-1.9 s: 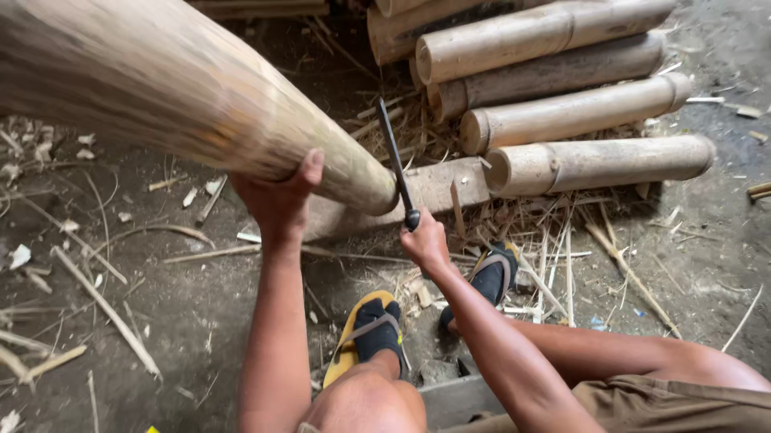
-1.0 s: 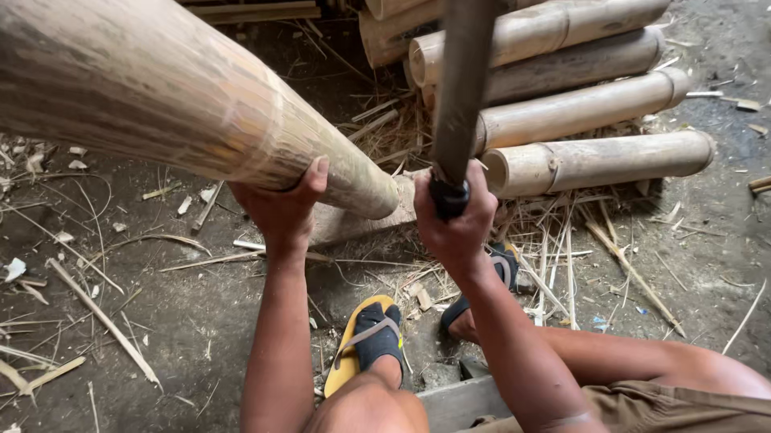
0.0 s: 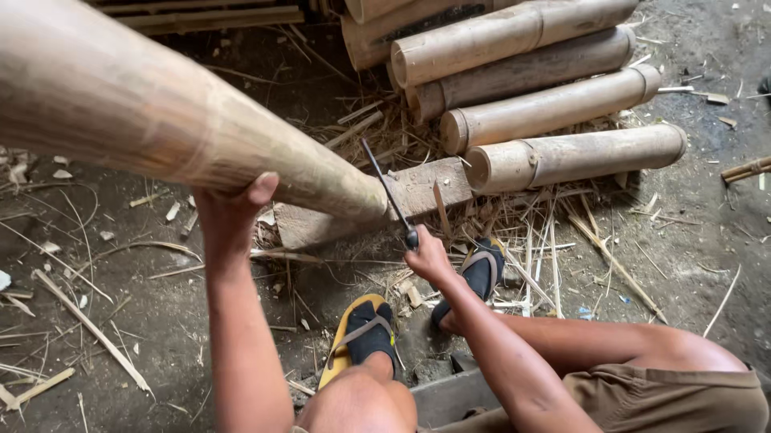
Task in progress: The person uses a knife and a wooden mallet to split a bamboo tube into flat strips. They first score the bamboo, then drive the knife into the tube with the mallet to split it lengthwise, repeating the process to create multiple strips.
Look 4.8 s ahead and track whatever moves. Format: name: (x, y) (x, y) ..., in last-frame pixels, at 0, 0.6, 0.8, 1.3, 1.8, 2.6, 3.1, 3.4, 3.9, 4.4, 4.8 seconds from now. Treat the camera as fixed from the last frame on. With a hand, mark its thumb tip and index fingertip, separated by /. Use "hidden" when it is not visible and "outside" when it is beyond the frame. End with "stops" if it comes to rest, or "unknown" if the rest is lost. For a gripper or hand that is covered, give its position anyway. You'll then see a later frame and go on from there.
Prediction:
long bamboo tube: (211, 138) (195, 150) (158, 178) (142, 205) (128, 193) (112, 219) (120, 228) (111, 223) (130, 215) (135, 216) (129, 181)
large black-handled knife: (390, 197) (355, 179) (294, 184) (335, 195) (371, 181) (286, 199) (345, 188) (298, 189) (311, 187) (382, 199) (340, 200)
left hand: (271, 181)/(225, 131) (267, 191)/(163, 161) (227, 202)/(143, 200) (225, 214)/(143, 225) (221, 207)/(135, 227) (205, 209)/(117, 248) (211, 214)/(115, 251) (210, 206)/(118, 247) (225, 202)/(120, 240) (225, 213)/(124, 239) (219, 212)/(108, 197)
right hand: (410, 250)/(416, 240) (388, 235)/(392, 233) (363, 253)/(367, 235) (387, 249)/(388, 232) (397, 240)/(398, 230) (372, 258)/(373, 240) (395, 249)/(391, 232) (361, 251)/(365, 238) (365, 253)/(366, 240) (397, 254)/(403, 248) (378, 260)/(377, 243)

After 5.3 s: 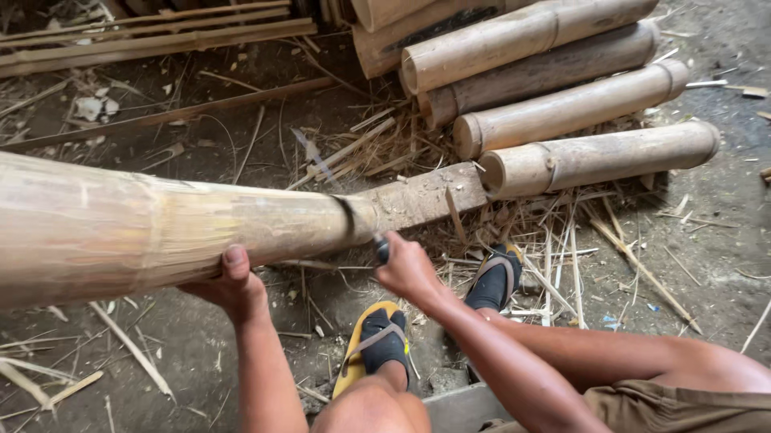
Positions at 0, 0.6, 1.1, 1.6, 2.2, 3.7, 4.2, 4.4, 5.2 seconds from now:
long bamboo tube: (163, 229) (139, 223) (146, 225) (131, 230) (129, 248) (159, 249) (170, 242) (164, 242) (150, 253)
large black-handled knife: (342, 198) (289, 198) (336, 197) (337, 200) (363, 200) (356, 202) (343, 200) (393, 200) (383, 187)
left hand: (229, 251)/(160, 237) (220, 241)/(146, 245) (224, 242)/(152, 243) (207, 232)/(125, 248) (207, 231)/(127, 260) (252, 266)/(208, 222) (257, 258)/(208, 220) (254, 260)/(200, 221) (246, 254)/(191, 235)
right hand: (382, 259)/(383, 244) (365, 267)/(370, 253) (389, 261)/(388, 247) (374, 262)/(378, 248) (399, 265)/(400, 250) (408, 255)/(411, 247) (395, 262)/(394, 248) (411, 247)/(412, 244) (404, 251)/(407, 246)

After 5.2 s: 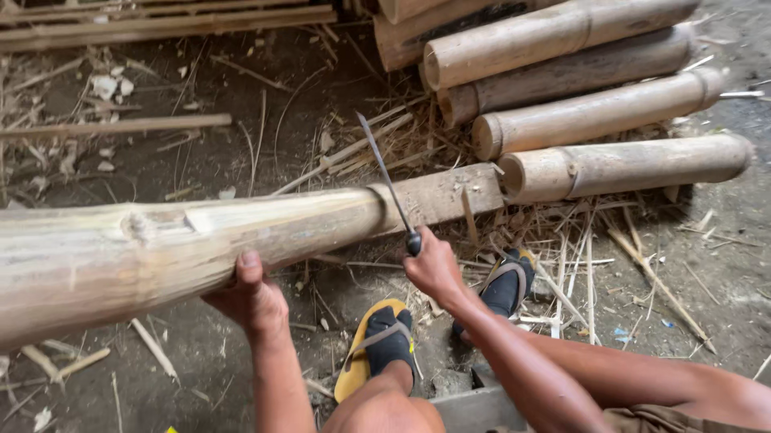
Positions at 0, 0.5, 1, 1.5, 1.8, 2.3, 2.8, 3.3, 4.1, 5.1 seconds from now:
long bamboo tube: (154, 255) (160, 255) (171, 229) (188, 251) (175, 261) (165, 267) (165, 248) (155, 250) (184, 243) (182, 227)
large black-handled knife: (390, 186) (349, 205) (403, 209) (299, 219) (396, 207) (394, 215) (371, 198) (364, 197) (395, 217) (313, 199)
left hand: (252, 257)/(197, 236) (263, 252)/(196, 237) (239, 255)/(206, 211) (262, 278)/(222, 229) (244, 267)/(231, 269) (242, 275)/(190, 232) (247, 262)/(187, 222) (245, 265)/(184, 234) (250, 258)/(184, 225) (259, 262)/(207, 216)
right hand: (411, 252)/(414, 247) (395, 266)/(395, 247) (426, 265)/(430, 253) (389, 281)/(386, 261) (422, 260)/(428, 251) (425, 260)/(425, 248) (409, 262)/(411, 254) (404, 266)/(410, 257) (410, 268)/(417, 264) (376, 271)/(379, 259)

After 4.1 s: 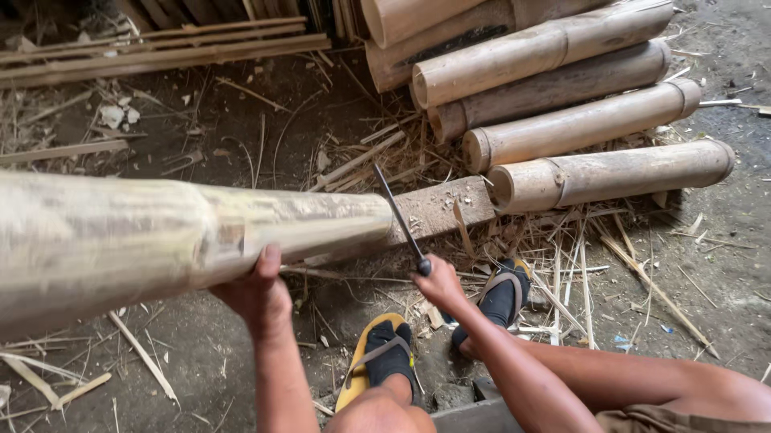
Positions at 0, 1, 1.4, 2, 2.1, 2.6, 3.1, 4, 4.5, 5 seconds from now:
long bamboo tube: (205, 235) (202, 220) (203, 229) (206, 212) (203, 223) (212, 215) (179, 219) (197, 219) (166, 244) (163, 245)
large black-handled knife: (401, 220) (323, 199) (348, 204) (328, 196) (339, 208) (379, 220) (350, 208) (410, 215) (385, 198) (387, 201)
left hand: (267, 251)/(204, 218) (274, 256)/(224, 211) (275, 256)/(224, 208) (281, 243)/(216, 208) (280, 245)/(220, 208) (283, 243)/(227, 208) (263, 234)/(214, 212) (258, 265)/(205, 211) (255, 262)/(190, 226) (250, 263)/(193, 226)
right hand: (414, 270)/(421, 267) (382, 271)/(385, 259) (396, 269)/(393, 253) (385, 272)/(390, 259) (392, 276)/(395, 258) (404, 275)/(409, 262) (395, 273)/(399, 260) (416, 268)/(425, 263) (401, 256)/(406, 253) (411, 266)/(413, 255)

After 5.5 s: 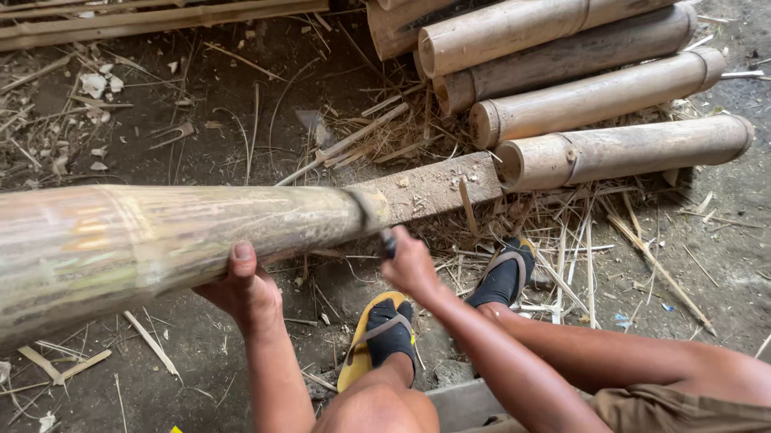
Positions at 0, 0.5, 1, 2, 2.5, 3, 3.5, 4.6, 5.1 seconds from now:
long bamboo tube: (147, 241) (146, 230) (134, 232) (128, 236) (174, 217) (207, 64) (355, 147) (249, 253) (249, 253)
large black-handled knife: (353, 192) (391, 193) (290, 185) (321, 182) (355, 189) (398, 183) (414, 171) hidden hidden
left hand: (244, 246)/(178, 225) (244, 242)/(168, 222) (230, 257)/(154, 206) (226, 247)/(146, 211) (262, 232)/(179, 210) (271, 92)/(197, 55) (376, 146)/(329, 110) outside (296, 309)/(279, 285)
right hand: (392, 256)/(392, 240) (404, 248)/(409, 243) (371, 262)/(370, 243) (376, 262)/(378, 244) (392, 257)/(396, 244) (407, 244)/(415, 241) (414, 222)/(435, 202) outside (287, 322)/(222, 299)

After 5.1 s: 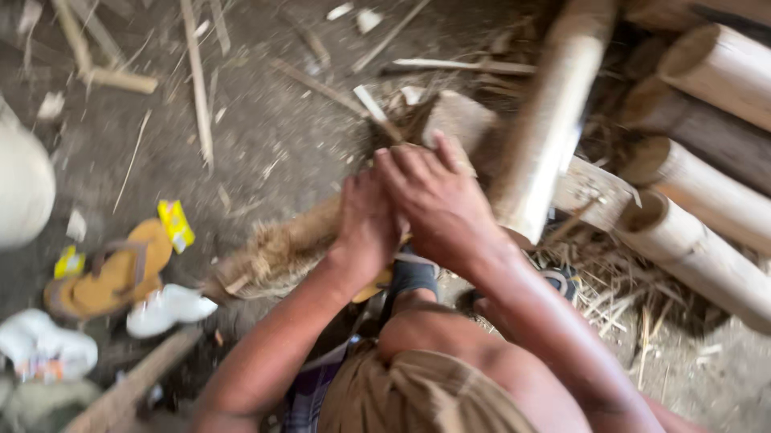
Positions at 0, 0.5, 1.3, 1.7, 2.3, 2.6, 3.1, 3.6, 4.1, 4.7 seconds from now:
long bamboo tube: (552, 120) (658, 126) (573, 129) outside outside outside outside outside outside outside
large black-handled knife: hidden (609, 188) (583, 178) (623, 178) outside outside outside outside outside outside
left hand: (398, 205)/(398, 174) (590, 215)/(618, 180) (578, 128)/(538, 111) (748, 110)/outside (743, 155)/outside (707, 159)/outside (727, 164)/(765, 68) (747, 173)/(751, 76) (746, 63)/(740, 57) (747, 398)/(664, 329)
right hand: (416, 209)/(387, 147) (600, 231)/(622, 220) (555, 209)/(572, 202) (576, 215)/(594, 206) (770, 303)/outside outside outside outside (730, 405)/outside outside

